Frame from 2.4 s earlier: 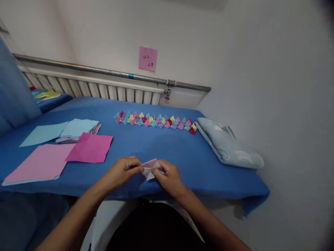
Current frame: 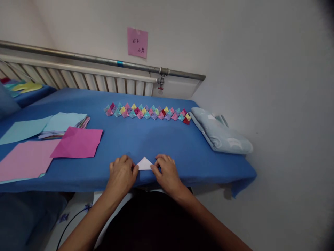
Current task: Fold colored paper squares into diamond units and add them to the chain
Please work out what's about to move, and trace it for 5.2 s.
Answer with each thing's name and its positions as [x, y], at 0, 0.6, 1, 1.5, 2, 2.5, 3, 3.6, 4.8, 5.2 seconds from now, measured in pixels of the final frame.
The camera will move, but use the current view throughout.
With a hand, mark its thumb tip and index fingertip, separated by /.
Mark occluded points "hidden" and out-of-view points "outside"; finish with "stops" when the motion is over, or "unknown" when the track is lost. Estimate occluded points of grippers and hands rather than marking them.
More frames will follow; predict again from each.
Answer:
pale pink folded origami paper: [145, 165] [144, 165] [146, 164] [145, 164] [146, 164] [143, 161] [142, 163] [142, 164] [137, 167] [140, 171]
left hand: [136, 164]/[134, 168] [136, 163]/[133, 169] [139, 167]/[143, 166] [136, 177]/[146, 167] [137, 177]/[145, 165] [139, 178]/[145, 169] [134, 182]/[142, 169] [129, 183]/[141, 168] [131, 172]/[133, 173] [136, 177]/[137, 178]
right hand: [153, 164]/[156, 169] [153, 164]/[155, 168] [153, 165]/[155, 168] [153, 164]/[155, 168] [156, 165]/[158, 167] [140, 175]/[138, 163] [140, 180]/[139, 163] [144, 182]/[140, 164] [149, 166]/[147, 157] [144, 173]/[142, 166]

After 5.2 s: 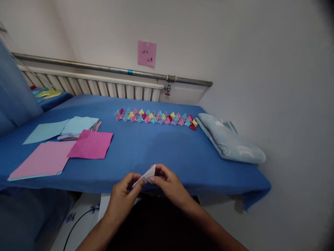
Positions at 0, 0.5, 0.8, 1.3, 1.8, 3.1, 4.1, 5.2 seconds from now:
pale pink folded origami paper: [148, 175] [148, 192] [149, 194] [147, 191] [146, 167] [141, 158] [141, 162] [137, 168]
left hand: [144, 180]/[144, 182] [148, 184]/[146, 189] [147, 186]/[146, 192] [148, 187]/[146, 189] [142, 172]/[143, 175] [137, 161]/[137, 168] [137, 161]/[139, 158] [137, 165]/[133, 159]
right hand: [151, 177]/[150, 171] [151, 185]/[148, 180] [151, 187]/[148, 181] [150, 186]/[147, 181] [150, 172]/[150, 169] [144, 157]/[142, 159] [145, 163]/[138, 159] [143, 171]/[136, 160]

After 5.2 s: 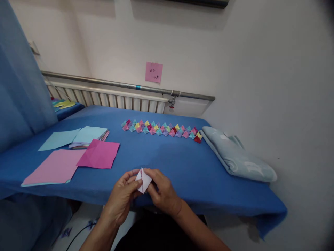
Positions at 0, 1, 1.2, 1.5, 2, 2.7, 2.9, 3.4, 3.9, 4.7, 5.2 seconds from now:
pale pink folded origami paper: [143, 181] [145, 191] [145, 194] [143, 190] [141, 187] [139, 185] [139, 185] [141, 185] [143, 185] [143, 191] [148, 186]
left hand: [144, 178]/[139, 171] [144, 180]/[143, 184] [145, 181]/[144, 185] [142, 178]/[140, 184] [140, 176]/[138, 182] [138, 174]/[135, 181] [137, 174]/[134, 181] [136, 172]/[136, 180] [142, 184]/[143, 183] [144, 184]/[144, 188] [145, 177]/[149, 176]
right hand: [149, 184]/[143, 172] [147, 183]/[152, 187] [147, 185]/[152, 189] [144, 189]/[145, 189] [143, 191]/[147, 197] [143, 192]/[148, 197] [143, 192]/[148, 197] [144, 192]/[150, 197] [145, 192]/[149, 200] [148, 186]/[145, 180] [153, 181]/[149, 182]

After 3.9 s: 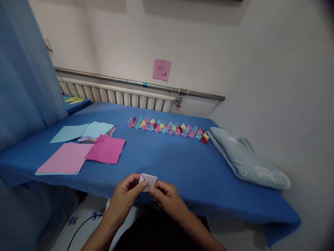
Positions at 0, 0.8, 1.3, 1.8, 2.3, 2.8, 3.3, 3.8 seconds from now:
left hand: [148, 181]/[148, 180] [150, 181]/[149, 185] [149, 174]/[154, 174] [150, 179]/[155, 178] [147, 188]/[153, 183] [147, 186]/[152, 184] [146, 185]/[151, 181] [147, 180]/[147, 182]
right hand: [150, 189]/[153, 197] [154, 183]/[151, 178] [157, 178]/[154, 179] [157, 183]/[153, 181] [158, 189]/[155, 183] [160, 188]/[156, 184] [158, 185]/[155, 183] [158, 179]/[155, 180]

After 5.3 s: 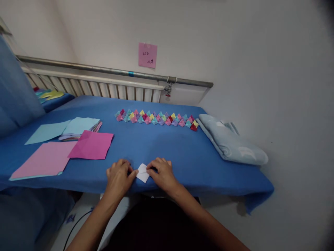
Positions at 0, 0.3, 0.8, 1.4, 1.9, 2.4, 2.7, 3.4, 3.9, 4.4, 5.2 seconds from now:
pale pink folded origami paper: [143, 173] [143, 173] [143, 174] [140, 164] [145, 170] [145, 172] [144, 174] [145, 174] [145, 175] [146, 174] [145, 171]
left hand: [135, 169]/[132, 173] [134, 170]/[130, 173] [139, 167]/[147, 166] [140, 168]/[132, 164] [141, 171]/[142, 165] [140, 173]/[144, 175] [139, 178]/[144, 177] [139, 179]/[145, 177] [139, 179]/[149, 174] [140, 178]/[149, 173] [141, 173]/[141, 174]
right hand: [148, 168]/[146, 170] [151, 168]/[148, 169] [153, 168]/[151, 167] [148, 168]/[151, 159] [147, 172]/[145, 172] [149, 174]/[145, 171] [149, 179]/[144, 174] [150, 183]/[147, 174] [150, 184]/[147, 175] [150, 180]/[149, 177] [150, 171]/[151, 176]

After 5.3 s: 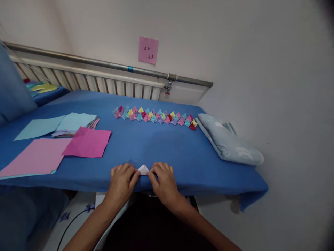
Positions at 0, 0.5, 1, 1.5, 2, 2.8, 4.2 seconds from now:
pale pink folded origami paper: [144, 170] [143, 170] [143, 170] [143, 171] [143, 171] [147, 171] [146, 163]
left hand: [139, 171]/[138, 174] [138, 169]/[135, 172] [139, 169]/[134, 172] [138, 169]/[135, 168] [132, 185]/[144, 175] [145, 172]/[144, 175] [143, 163]/[146, 160]
right hand: [149, 170]/[150, 175] [148, 169]/[150, 173] [148, 170]/[150, 173] [149, 171]/[151, 172] [150, 171]/[151, 172] [152, 172]/[152, 171] [151, 163]/[147, 160]

